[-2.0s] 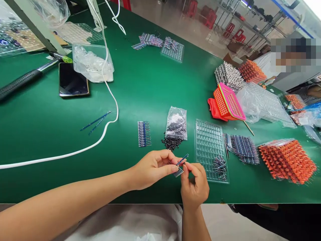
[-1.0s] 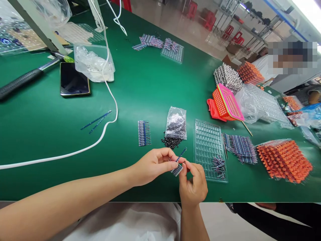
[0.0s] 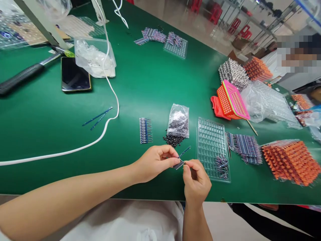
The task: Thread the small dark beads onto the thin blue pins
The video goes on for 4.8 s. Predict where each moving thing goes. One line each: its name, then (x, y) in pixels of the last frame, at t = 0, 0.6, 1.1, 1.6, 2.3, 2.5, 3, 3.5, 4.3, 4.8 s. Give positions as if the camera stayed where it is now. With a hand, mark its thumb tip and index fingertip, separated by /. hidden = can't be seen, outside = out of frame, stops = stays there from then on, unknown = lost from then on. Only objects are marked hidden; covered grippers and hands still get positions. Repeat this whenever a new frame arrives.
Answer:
blue comb-like strip of pins: (180, 160) (180, 160) (179, 161) (178, 165) (177, 166) (177, 168) (176, 169) (176, 172) (178, 164) (181, 163)
left hand: (181, 161)/(178, 161) (180, 161)/(178, 161) (180, 161)/(178, 161) (180, 165)/(176, 164) (179, 166)/(176, 166) (179, 167)/(176, 167) (178, 169)/(176, 170) (178, 171)/(175, 173) (179, 163)/(177, 165) (178, 161)/(178, 165)
right hand: (186, 166)/(184, 166) (185, 166)/(184, 165) (185, 166)/(182, 166) (184, 168)/(182, 167) (183, 168)/(181, 168) (182, 170)/(181, 169) (180, 171)/(181, 170) (180, 175)/(180, 173) (182, 167)/(182, 164) (183, 165)/(181, 164)

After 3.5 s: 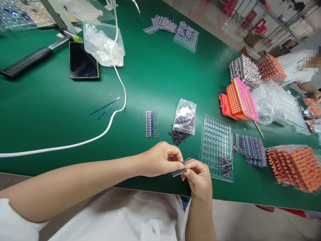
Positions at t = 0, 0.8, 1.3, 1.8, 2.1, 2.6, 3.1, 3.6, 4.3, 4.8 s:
blue comb-like strip of pins: (181, 168) (183, 160) (186, 159) (185, 167) (185, 161) (180, 147) (174, 131) (177, 138) (186, 156) (188, 160)
thin pin with dark bead: hidden hidden (188, 161) (188, 166) (235, 163) hidden hidden hidden hidden hidden
left hand: (184, 167)/(181, 169) (186, 159)/(183, 161) (184, 157)/(183, 161) (188, 165)/(181, 168) (188, 159)/(181, 161) (183, 144)/(178, 145) (175, 129)/(173, 132) (179, 136)/(176, 138) (191, 155)/(183, 154) (188, 159)/(186, 160)
right hand: (185, 171)/(185, 169) (187, 163)/(187, 161) (189, 161)/(186, 161) (192, 168)/(188, 167) (239, 168)/(234, 164) (214, 165)/(210, 158) (182, 149)/(178, 147) (181, 147)/(178, 148) (193, 159)/(193, 156) (193, 160)/(193, 159)

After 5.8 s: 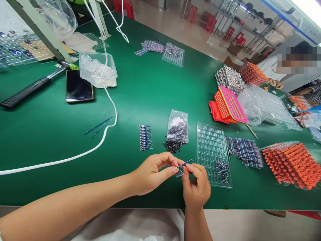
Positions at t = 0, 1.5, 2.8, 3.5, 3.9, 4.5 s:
left hand: (178, 169)/(177, 170) (180, 167)/(176, 167) (179, 164)/(174, 164) (178, 168)/(178, 170) (176, 165)/(177, 168) (177, 163)/(175, 164)

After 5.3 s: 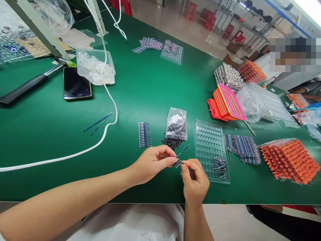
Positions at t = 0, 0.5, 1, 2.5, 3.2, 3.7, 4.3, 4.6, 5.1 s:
blue comb-like strip of pins: (178, 161) (178, 161) (178, 161) (176, 165) stops
left hand: (177, 160)/(176, 160) (177, 161)/(176, 160) (177, 160)/(176, 161) (177, 166)/(173, 165) (177, 166)/(174, 165) (177, 167)/(175, 164) (176, 168)/(173, 166) stops

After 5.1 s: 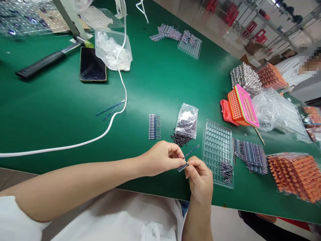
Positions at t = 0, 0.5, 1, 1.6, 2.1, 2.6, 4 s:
blue comb-like strip of pins: (184, 163) (183, 166) (183, 167) (183, 168) (182, 169) (183, 165) (184, 145)
left hand: (186, 165)/(183, 163) (185, 168)/(183, 167) (184, 168)/(182, 168) (184, 168)/(181, 169) (184, 169)/(180, 172) (185, 165)/(182, 167) (185, 144)/(181, 146)
right hand: (189, 165)/(187, 165) (187, 169)/(187, 167) (186, 169)/(185, 167) (185, 169)/(186, 168) (184, 171)/(185, 169) (187, 167)/(187, 166) (236, 174)/(232, 170)

